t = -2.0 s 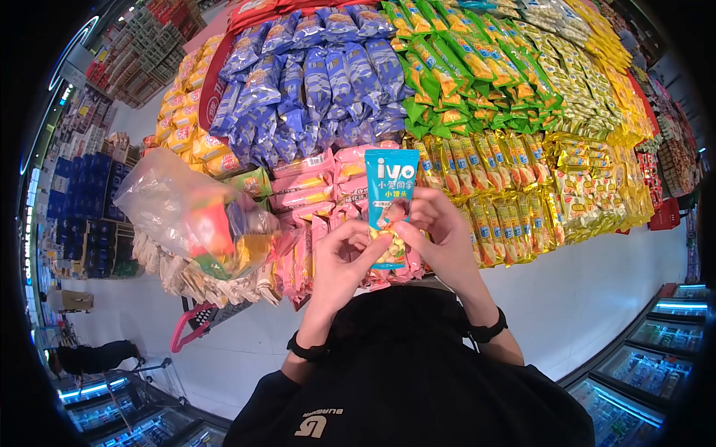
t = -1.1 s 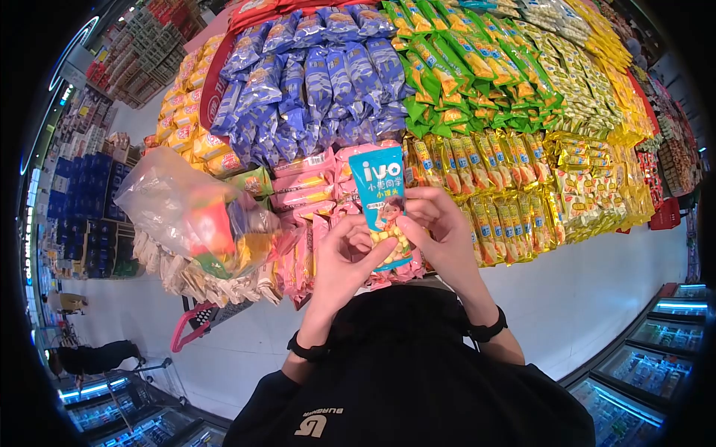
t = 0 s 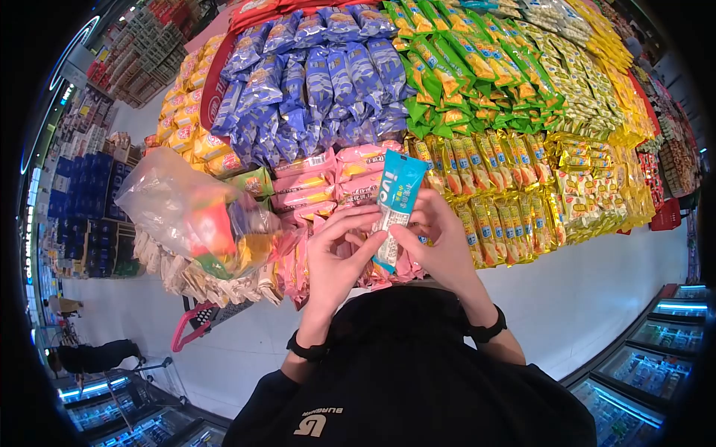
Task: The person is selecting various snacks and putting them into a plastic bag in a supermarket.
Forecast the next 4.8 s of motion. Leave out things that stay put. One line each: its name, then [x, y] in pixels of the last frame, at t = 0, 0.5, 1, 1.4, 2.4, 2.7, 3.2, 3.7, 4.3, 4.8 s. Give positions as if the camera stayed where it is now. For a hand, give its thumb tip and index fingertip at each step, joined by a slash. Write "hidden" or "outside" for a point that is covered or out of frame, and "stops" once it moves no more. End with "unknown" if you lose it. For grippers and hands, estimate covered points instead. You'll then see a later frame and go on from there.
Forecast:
teal ivo snack packet: [395, 210] [373, 219] [370, 223] [380, 213] [385, 211] [380, 209] [378, 207] [375, 208] [369, 219] [393, 234]
left hand: [382, 238]/[377, 212] [382, 234]/[368, 206] [367, 227]/[359, 208] [344, 218]/[344, 209] [350, 220]/[336, 193] [348, 219]/[333, 196] [347, 215]/[332, 200] [348, 218]/[329, 203] [352, 231]/[343, 206] [389, 244]/[381, 216]
right hand: [393, 230]/[401, 198] [397, 229]/[388, 200] [380, 254]/[383, 211] [408, 226]/[422, 186] [413, 214]/[426, 184] [419, 206]/[430, 172] [414, 216]/[417, 178] [411, 219]/[416, 180] [399, 233]/[397, 208] [398, 241]/[384, 210]

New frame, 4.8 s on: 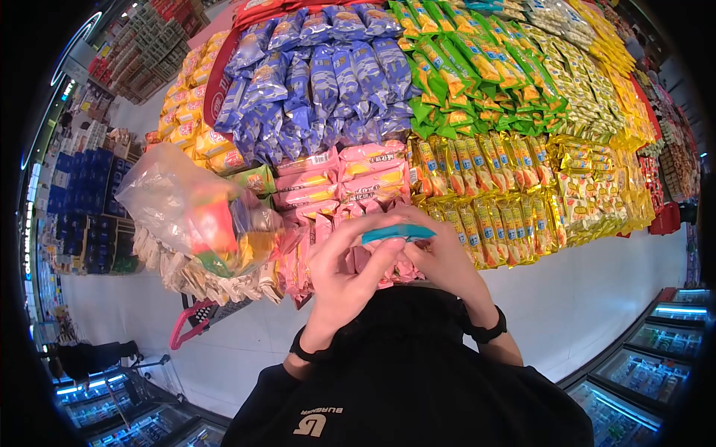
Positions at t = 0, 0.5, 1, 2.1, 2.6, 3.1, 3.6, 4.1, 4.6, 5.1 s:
teal ivo snack packet: [397, 234] [361, 218] [357, 209] [380, 222] [369, 228] [375, 220] [382, 217] [378, 220] [385, 234] [444, 239]
left hand: [394, 244]/[387, 215] [342, 223]/[332, 215] [301, 205]/[308, 207] [359, 223]/[331, 182] [351, 222]/[324, 186] [350, 219]/[333, 194] [345, 219]/[333, 217] [359, 228]/[336, 206] [384, 247]/[377, 220] [433, 248]/[433, 236]
right hand: [402, 241]/[388, 210] [392, 239]/[402, 222] [415, 223]/[424, 222] [421, 244]/[422, 232] [417, 250]/[411, 247] [417, 240]/[426, 226] [435, 211]/[441, 194] [409, 228]/[420, 216] [383, 283]/[404, 276] [440, 268]/[439, 251]

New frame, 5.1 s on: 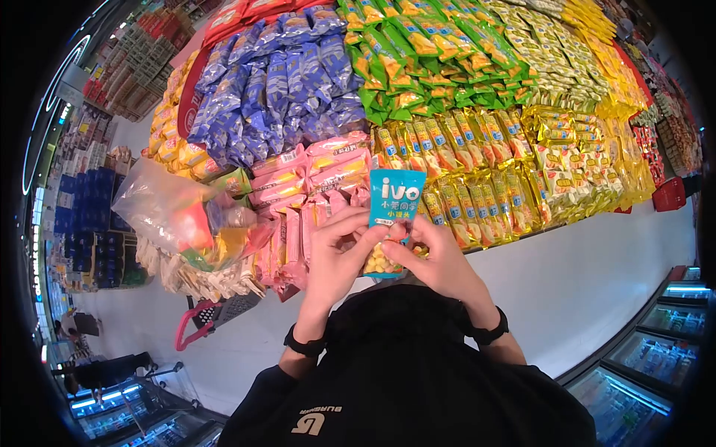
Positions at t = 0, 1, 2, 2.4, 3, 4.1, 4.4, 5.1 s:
teal ivo snack packet: [392, 219] [440, 240] [182, 252] [72, 254] [110, 246] [134, 267] stops
left hand: [381, 229]/[382, 218] [423, 271]/[420, 246] [195, 271]/[186, 258] [116, 230]/[108, 217] [115, 225]/[111, 225] [115, 215]/[112, 214] [121, 222]/[117, 215] [121, 221]/[100, 210]
right hand: [386, 249]/[390, 232] [425, 267]/[430, 255] [213, 270]/[216, 237] [95, 204]/[96, 173] [133, 209]/[137, 190] [147, 230]/[175, 214] [161, 195]/[173, 175] [160, 178]/[159, 168]

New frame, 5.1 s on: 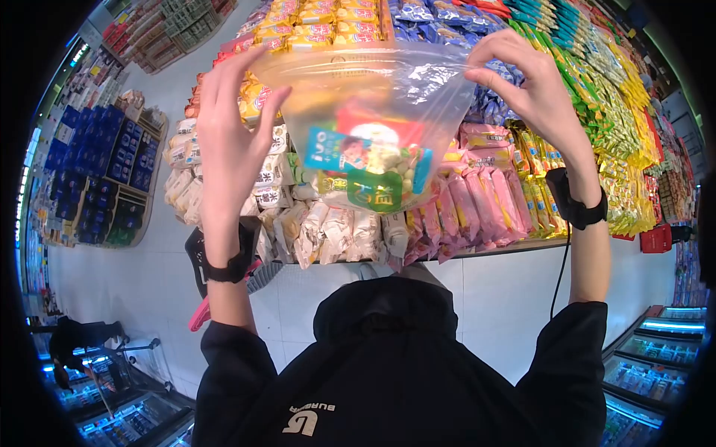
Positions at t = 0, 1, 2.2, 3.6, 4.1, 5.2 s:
teal ivo snack packet: [367, 158] [392, 163] [541, 142] [542, 131] [536, 130] [536, 130]
clear plastic bag of snacks: [367, 125] [379, 123] [515, 126] [525, 103] stops
left hand: [284, 92]/[265, 48] [313, 108]/[344, 101] [532, 112]/[517, 95] [570, 170]/[578, 158] [576, 222]/[576, 205] [579, 217]/[573, 207]
right hand: [473, 75]/[477, 66] [462, 109]/[421, 121] [573, 131]/[556, 122] [593, 175]/[585, 160] [595, 214]/[598, 207] [588, 211]/[590, 206]

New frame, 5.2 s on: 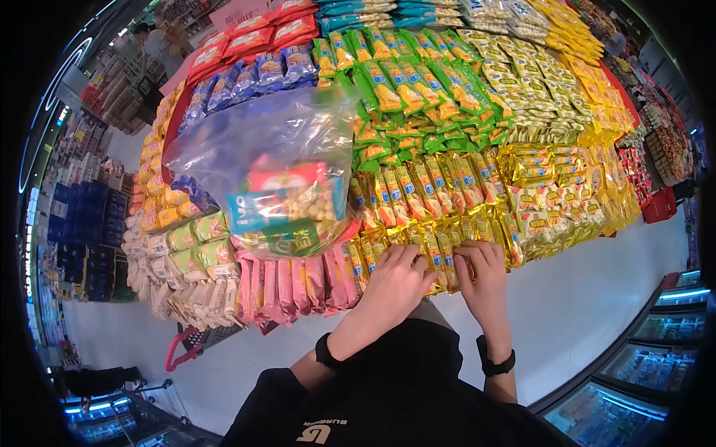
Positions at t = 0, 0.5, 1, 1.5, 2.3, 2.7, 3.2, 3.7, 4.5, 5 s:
green and white pineapple cake packet: hidden hidden hidden hidden hidden hidden [533, 51] [497, 217] [513, 231] [508, 230]
left hand: [431, 276]/[423, 263] [441, 245]/[430, 243] [439, 236]/[431, 231] [437, 233]/[429, 231] [436, 232]/[429, 230] [437, 232]/[429, 230] [448, 234]/[439, 228] [505, 218]/[499, 207] [502, 235]/[508, 222] [496, 239]/[487, 220]
right hand: [459, 260]/[461, 253] [473, 266]/[474, 256] [523, 249]/[522, 237] [548, 114]/[547, 99] [524, 114]/[522, 97] [532, 73]/[526, 57] [538, 60]/[537, 41] [522, 223]/[513, 199] [522, 231]/[525, 216] [512, 240]/[518, 218]

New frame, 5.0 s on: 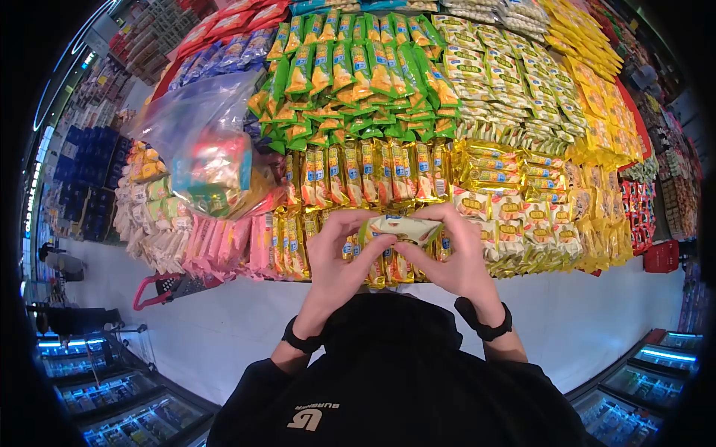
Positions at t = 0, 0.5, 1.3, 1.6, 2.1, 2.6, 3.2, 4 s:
green and white pineapple cake packet: [401, 229] [393, 231] [384, 224] [384, 224] [375, 227] [379, 235] [397, 230] [404, 193]
left hand: [386, 237]/[372, 212] [374, 220]/[378, 208] [383, 234]/[380, 216] [384, 232]/[379, 216] [381, 230]/[376, 215] [389, 249]/[385, 233] [400, 242]/[391, 217] [385, 190]/[394, 171]
right hand: [404, 242]/[413, 217] [401, 252]/[406, 217] [396, 229]/[403, 197] [403, 227]/[403, 201] [389, 248]/[400, 239] [404, 237]/[408, 224] [407, 236]/[419, 217] [426, 173]/[401, 173]

